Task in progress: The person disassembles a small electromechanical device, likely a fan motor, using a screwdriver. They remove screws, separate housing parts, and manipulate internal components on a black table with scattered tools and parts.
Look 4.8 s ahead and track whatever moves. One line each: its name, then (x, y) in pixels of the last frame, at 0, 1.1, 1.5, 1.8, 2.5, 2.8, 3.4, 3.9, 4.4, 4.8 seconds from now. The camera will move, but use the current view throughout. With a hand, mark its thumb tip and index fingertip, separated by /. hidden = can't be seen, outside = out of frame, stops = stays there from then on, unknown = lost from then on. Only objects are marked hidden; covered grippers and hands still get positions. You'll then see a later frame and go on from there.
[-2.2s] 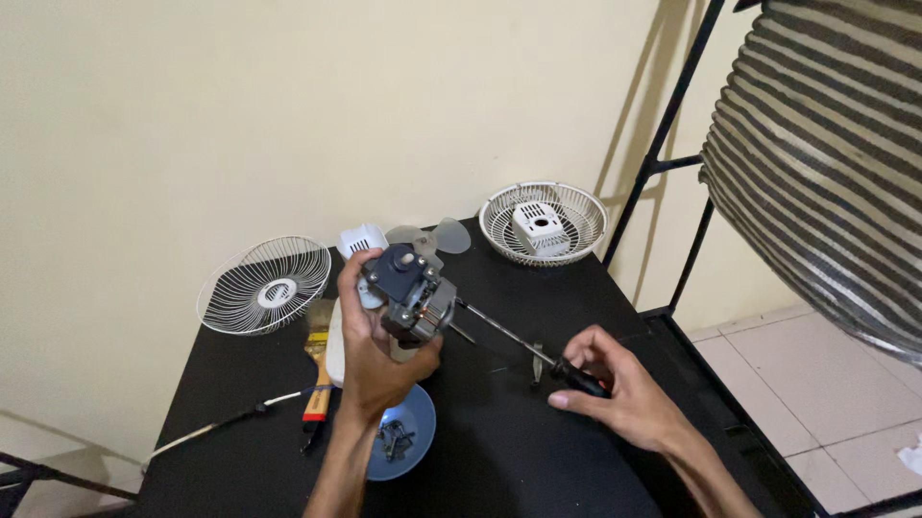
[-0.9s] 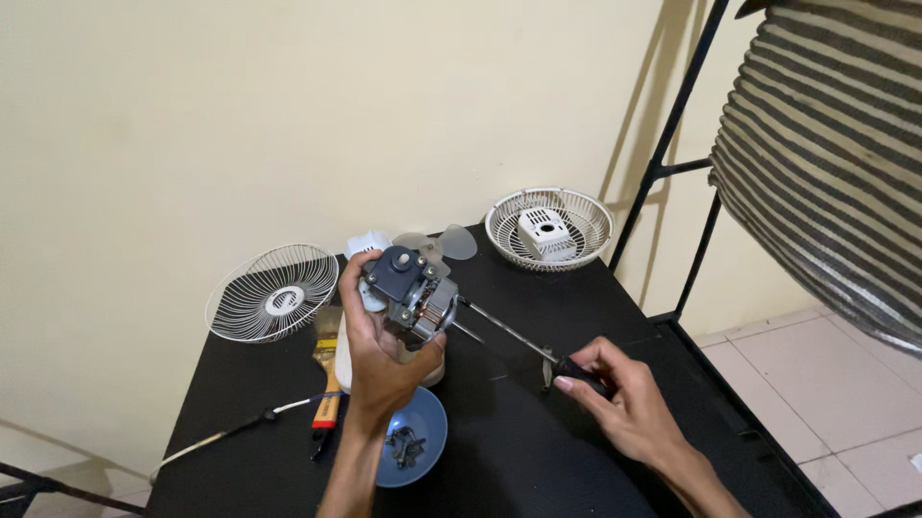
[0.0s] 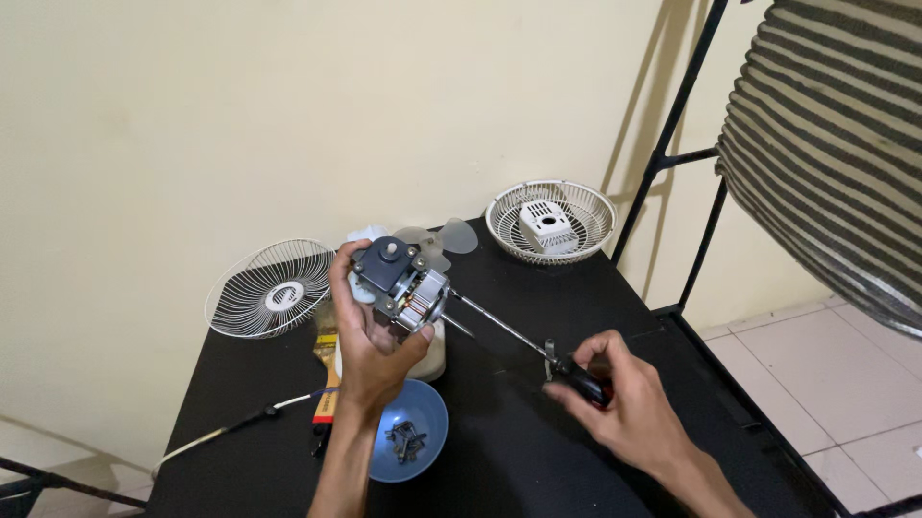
left hand: (431, 328)/(363, 243) (424, 321)/(360, 238) (426, 321)/(361, 235) (426, 319)/(362, 231) (426, 319)/(359, 234) (424, 320)/(359, 234) (426, 320)/(361, 234) (422, 320)/(358, 234) (423, 308)/(358, 234) (424, 301)/(359, 237)

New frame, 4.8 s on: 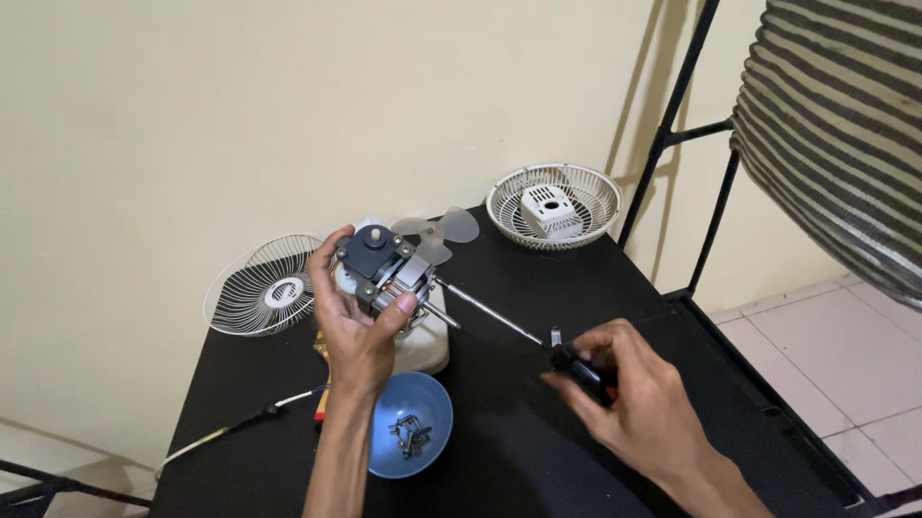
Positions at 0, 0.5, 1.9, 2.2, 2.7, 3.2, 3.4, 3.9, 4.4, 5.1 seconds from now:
left hand: (417, 295)/(350, 232) (418, 296)/(349, 230) (425, 296)/(355, 225) (426, 296)/(357, 225) (429, 297)/(359, 226) (434, 300)/(364, 225) (434, 300)/(363, 224) (436, 303)/(369, 225) (440, 304)/(373, 227) (440, 308)/(377, 228)
right hand: (557, 378)/(581, 350) (553, 383)/(569, 342) (560, 374)/(570, 352) (557, 374)/(573, 343) (554, 372)/(567, 347) (553, 376)/(560, 350) (550, 378)/(555, 359) stops

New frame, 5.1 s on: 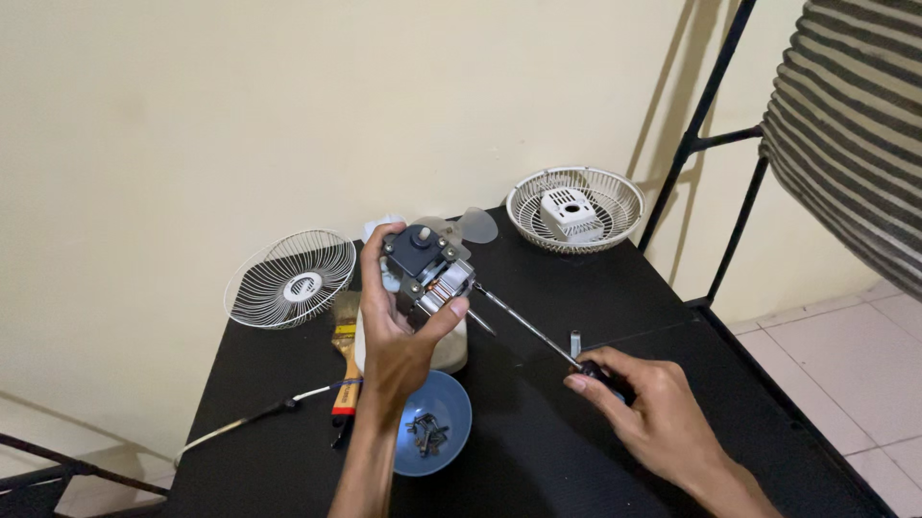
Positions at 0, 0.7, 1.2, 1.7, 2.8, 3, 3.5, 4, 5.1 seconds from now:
fan motor with dark gearbox: (428, 268) (438, 277) (397, 264) (399, 263) (406, 264) stops
screwdriver with black and red handle: (565, 355) (612, 342) (556, 353) (553, 353) (548, 355) (547, 353) (548, 350) stops
left hand: (466, 305)/(406, 225) (478, 310)/(417, 225) (420, 287)/(360, 216) (425, 287)/(366, 217) (436, 289)/(372, 218) (438, 288)/(373, 216) (437, 286)/(369, 213) (441, 287)/(376, 215) (441, 287)/(378, 218)
right hand: (572, 380)/(572, 366) (627, 373)/(635, 347) (572, 386)/(581, 358) (568, 385)/(578, 361) (573, 377)/(577, 400) (565, 395)/(583, 368) (563, 395)/(586, 368) (570, 385)/(577, 365) (574, 380)/(584, 364)

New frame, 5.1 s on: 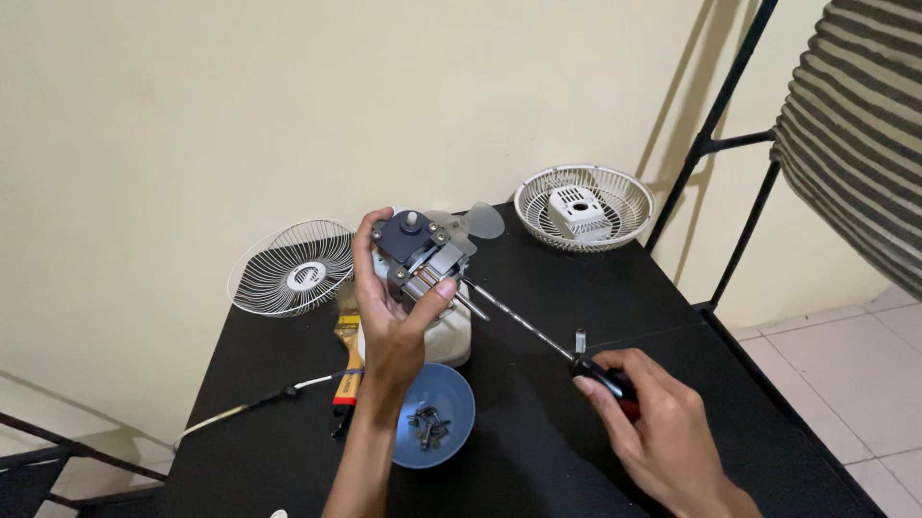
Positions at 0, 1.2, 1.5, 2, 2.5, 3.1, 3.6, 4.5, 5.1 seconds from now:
right hand: (582, 382)/(592, 366) (581, 383)/(599, 370) (579, 386)/(603, 359) (571, 390)/(599, 364) (569, 391)/(595, 369) (576, 385)/(599, 369) (570, 388)/(586, 370) (563, 395)/(582, 381) (569, 391)/(592, 377)

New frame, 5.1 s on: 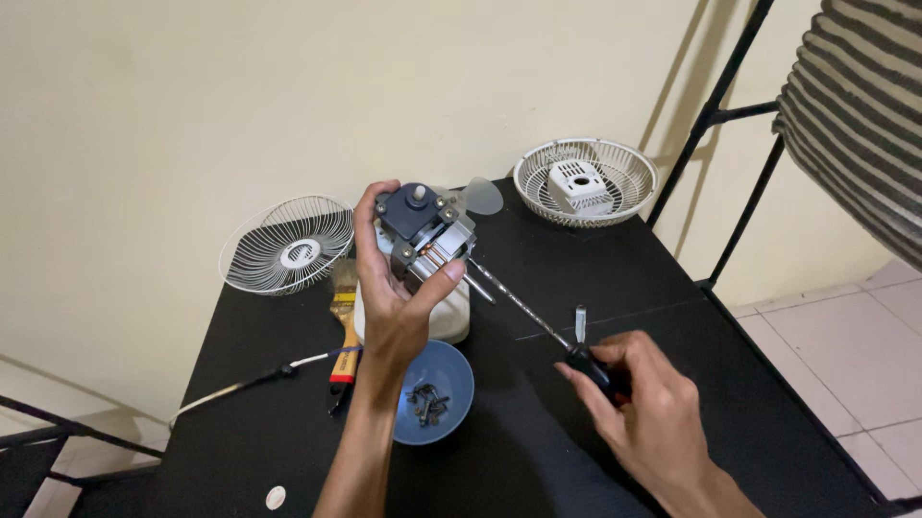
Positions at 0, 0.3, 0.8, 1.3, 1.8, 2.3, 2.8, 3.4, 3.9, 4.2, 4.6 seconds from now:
fan motor with dark gearbox: (426, 232) (426, 232) (428, 236) (469, 254) (487, 260) (490, 263) (491, 275) stops
screwdriver with black and red handle: (559, 340) (554, 337) (567, 338) (644, 278) (657, 278) (657, 282) (655, 278) (651, 277) (668, 261) (653, 270) (656, 268)
left hand: (460, 266)/(396, 183) (460, 267)/(396, 184) (463, 271)/(402, 185) (504, 289)/(458, 199) (520, 297)/(494, 210) (519, 301)/(497, 214) (521, 311)/(506, 223) (518, 314)/(512, 230) stops
right hand: (570, 372)/(594, 357) (565, 371)/(584, 356) (580, 359)/(594, 366) (671, 309)/(700, 298) (680, 308)/(706, 298) (681, 315)/(711, 303) (683, 312)/(699, 281) (677, 306)/(695, 279) (688, 293)/(709, 264) (667, 301)/(691, 276) (673, 301)/(695, 276)

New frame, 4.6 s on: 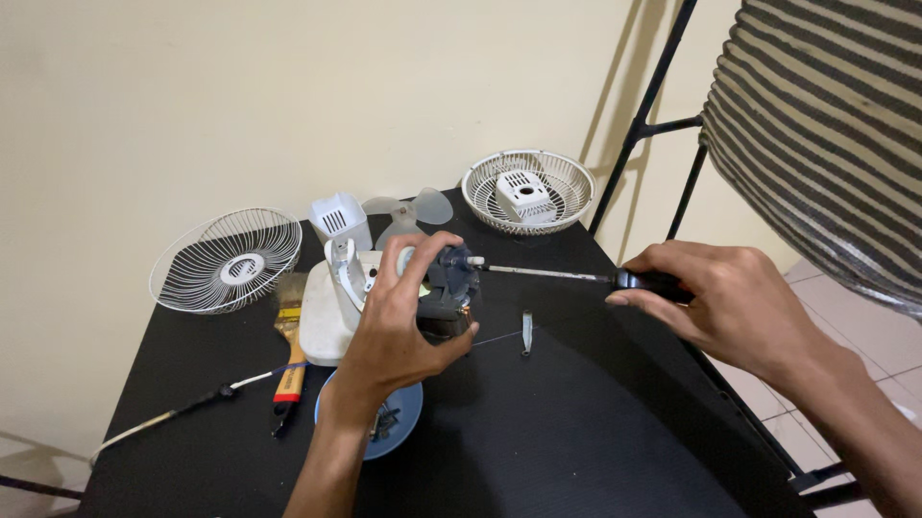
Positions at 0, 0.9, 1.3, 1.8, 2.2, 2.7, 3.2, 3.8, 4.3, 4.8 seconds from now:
fan motor with dark gearbox: (447, 291) (448, 295) (449, 297) (446, 302) (449, 301) (460, 313) (458, 318) (457, 314) (451, 320) (466, 334)
screwdriver with black and red handle: (601, 278) (601, 281) (601, 287) (597, 297) (614, 315) (580, 354) (571, 361) stops
small flat metal link arm: (527, 331) (527, 331) (527, 331) (527, 331) (527, 331) (527, 331) (527, 331) (521, 347) (512, 353) (516, 358)
left hand: (473, 327)/(461, 242) (471, 330)/(461, 246) (471, 336)/(465, 250) (471, 340)/(469, 253) (469, 341)/(469, 255) (463, 355)/(488, 271) (456, 361)/(489, 282) (451, 345)/(490, 279) (466, 341)/(489, 288) (483, 377)/(483, 309)
right hand: (618, 309)/(637, 284) (619, 306)/(628, 281) (605, 312)/(616, 278) (617, 331)/(630, 302) (613, 339)/(622, 311) (586, 381)/(589, 346) (555, 383)/(564, 322) (522, 357)/(519, 343) (521, 355)/(519, 338) (524, 339)/(516, 351)

